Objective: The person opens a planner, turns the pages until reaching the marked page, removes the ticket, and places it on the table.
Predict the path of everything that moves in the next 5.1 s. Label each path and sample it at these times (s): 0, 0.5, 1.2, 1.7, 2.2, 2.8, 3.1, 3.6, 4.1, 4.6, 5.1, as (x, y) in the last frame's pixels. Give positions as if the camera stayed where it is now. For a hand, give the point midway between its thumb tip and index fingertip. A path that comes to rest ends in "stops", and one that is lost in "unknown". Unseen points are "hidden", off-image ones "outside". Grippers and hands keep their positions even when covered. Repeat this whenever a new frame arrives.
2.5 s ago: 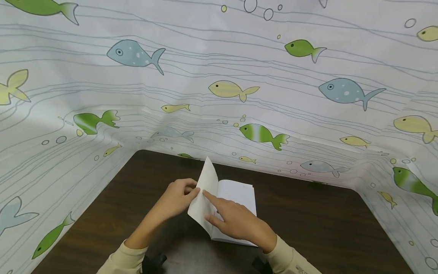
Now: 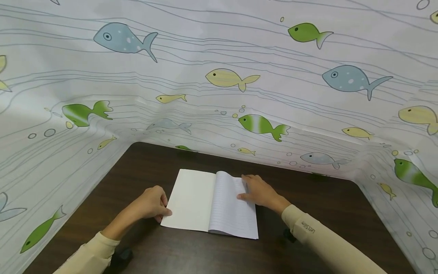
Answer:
right hand: (237, 187) (243, 188) (247, 179) (244, 170) (231, 166) (212, 164) (205, 166) (199, 167) (193, 167) (186, 170) (183, 172)

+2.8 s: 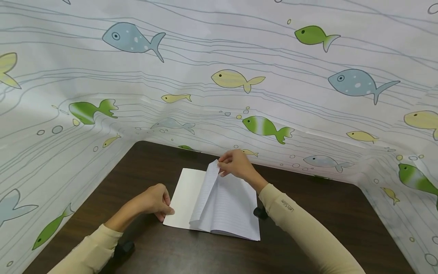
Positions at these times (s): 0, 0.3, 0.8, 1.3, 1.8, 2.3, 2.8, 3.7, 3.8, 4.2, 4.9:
right hand: (215, 165) (207, 167) (201, 168) (196, 168) (188, 171) (185, 172) (182, 177) (185, 185) (185, 186) (186, 184) (202, 175)

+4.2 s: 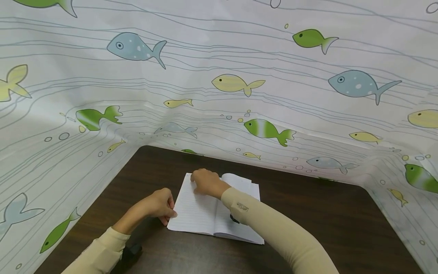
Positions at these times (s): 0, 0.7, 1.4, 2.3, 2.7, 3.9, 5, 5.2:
right hand: (189, 187) (205, 178) (220, 175) (242, 174) (247, 176) (241, 184) (247, 177) (245, 176)

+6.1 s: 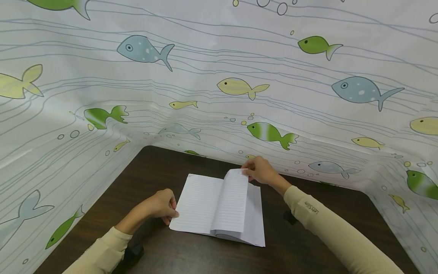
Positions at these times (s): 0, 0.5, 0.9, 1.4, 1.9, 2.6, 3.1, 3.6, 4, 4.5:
right hand: (239, 172) (232, 172) (226, 172) (220, 174) (211, 176) (202, 177) (198, 177) (195, 180) (193, 183) (192, 182)

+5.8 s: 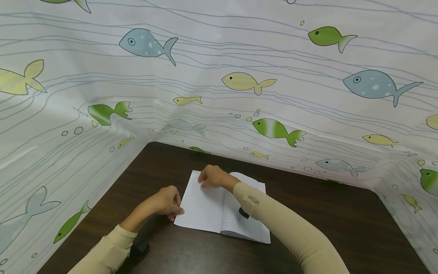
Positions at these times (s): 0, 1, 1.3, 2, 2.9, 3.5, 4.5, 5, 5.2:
right hand: (196, 187) (207, 178) (212, 177) (230, 175) (245, 183) (248, 188) (255, 187) (260, 187) (258, 183)

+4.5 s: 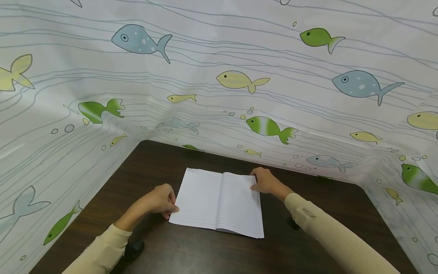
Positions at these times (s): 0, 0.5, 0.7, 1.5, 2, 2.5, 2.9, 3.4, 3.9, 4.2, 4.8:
left hand: (170, 211) (170, 210) (170, 210) (171, 211) (171, 210) (171, 210) (171, 210) (169, 209) (173, 201) (172, 208) (172, 209)
right hand: (248, 184) (253, 184) (251, 180) (243, 171) (236, 168) (224, 166) (211, 165) (198, 169) (190, 172) (188, 174) (192, 184)

